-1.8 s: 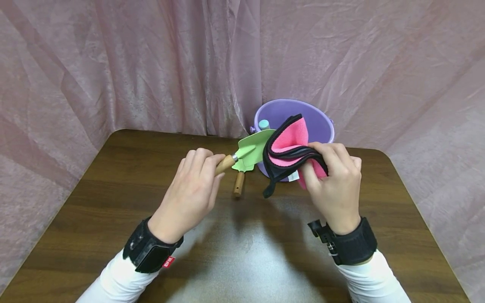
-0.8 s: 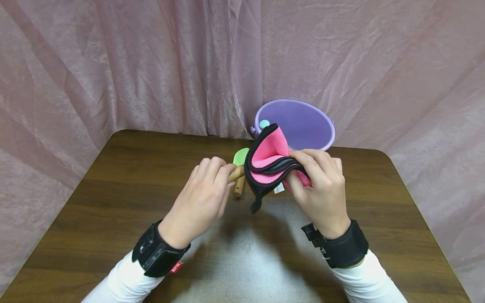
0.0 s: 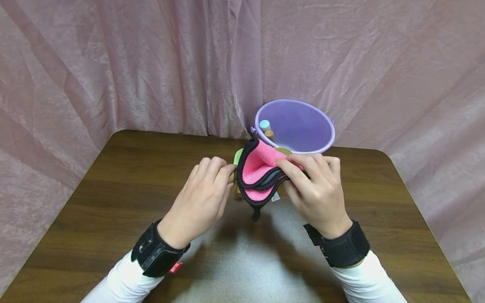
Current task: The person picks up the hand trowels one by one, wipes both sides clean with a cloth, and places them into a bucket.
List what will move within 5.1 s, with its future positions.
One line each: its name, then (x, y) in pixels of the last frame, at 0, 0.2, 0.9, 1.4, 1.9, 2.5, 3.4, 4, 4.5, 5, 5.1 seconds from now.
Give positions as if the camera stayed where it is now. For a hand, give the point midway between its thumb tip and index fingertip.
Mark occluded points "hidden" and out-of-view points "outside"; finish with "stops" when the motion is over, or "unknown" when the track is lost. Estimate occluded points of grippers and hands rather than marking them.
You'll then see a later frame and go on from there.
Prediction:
green hand trowel with wooden handle: (236, 175) (239, 171) (245, 160) (244, 157) (246, 159) (242, 166) (237, 172) (246, 161) (244, 159) stops
pink cloth with black trim: (263, 174) (267, 172) (284, 159) (292, 152) (284, 157) (273, 165) (266, 172) (279, 163) (288, 158) stops
left hand: (230, 175) (230, 174) (224, 170) (223, 168) (226, 170) (230, 173) (230, 173) (228, 173) (223, 171) stops
right hand: (279, 166) (282, 164) (299, 154) (306, 151) (296, 158) (285, 163) (279, 167) (291, 158) (302, 153) stops

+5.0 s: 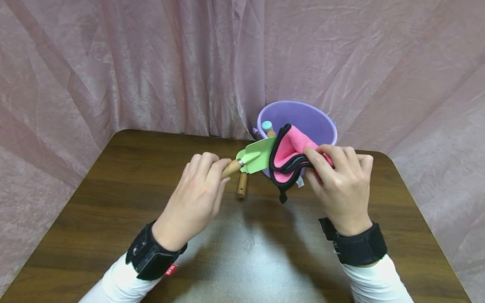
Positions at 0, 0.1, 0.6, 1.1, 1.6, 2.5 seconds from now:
pink cloth with black trim: (296, 158) (294, 159) (280, 165) (270, 174) (265, 178) (269, 177)
right hand: (306, 154) (305, 155) (292, 161) (280, 170) (274, 174) (283, 168)

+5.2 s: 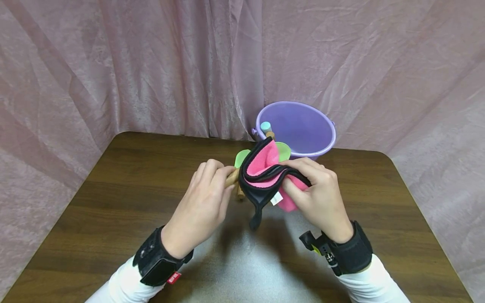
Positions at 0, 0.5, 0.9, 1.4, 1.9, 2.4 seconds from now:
green hand trowel with wooden handle: (239, 173) (237, 178) (243, 175) (247, 165) (244, 165) (242, 165)
pink cloth with black trim: (268, 175) (266, 175) (274, 167) (289, 155) (302, 147) (303, 145)
right hand: (280, 171) (279, 168) (288, 161) (303, 152) (317, 146) (317, 145)

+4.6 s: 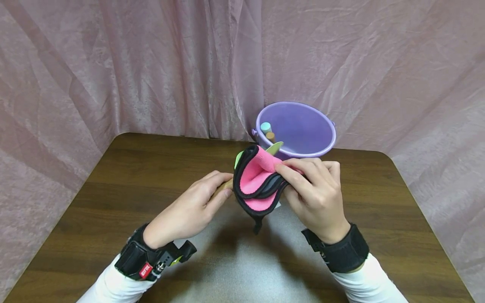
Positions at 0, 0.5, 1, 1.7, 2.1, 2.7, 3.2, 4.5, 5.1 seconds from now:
green hand trowel with wooden handle: (231, 183) (245, 173) (247, 169) (245, 166) (246, 167) (239, 172) (236, 173) (243, 167) (242, 167)
pink cloth with black trim: (260, 181) (279, 165) (298, 153) (303, 152) (294, 152) (269, 171) (263, 179) (300, 151) (298, 150)
left hand: (234, 185) (232, 182) (230, 178) (229, 175) (230, 175) (230, 177) (230, 178) (226, 174) (225, 175)
right hand: (281, 170) (290, 160) (306, 151) (311, 152) (302, 152) (284, 166) (282, 170) (309, 150) (309, 150)

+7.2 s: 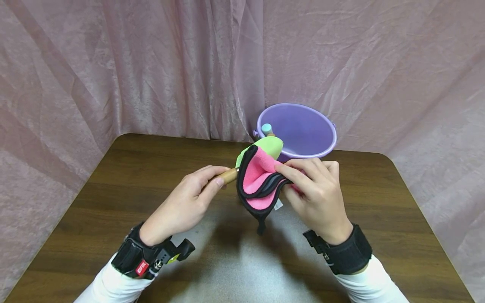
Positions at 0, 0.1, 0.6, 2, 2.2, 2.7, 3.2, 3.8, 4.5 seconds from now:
pink cloth with black trim: (262, 182) (266, 176) (285, 161) (292, 155) (286, 159) (270, 172) (263, 184) (266, 179) (286, 160)
right hand: (281, 171) (283, 168) (296, 158) (302, 156) (298, 159) (285, 167) (279, 172) (286, 168) (298, 158)

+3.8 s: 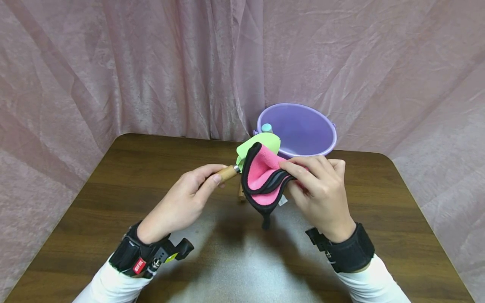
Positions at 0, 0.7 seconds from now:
pink cloth with black trim: (267, 178) (287, 159)
right hand: (286, 167) (298, 157)

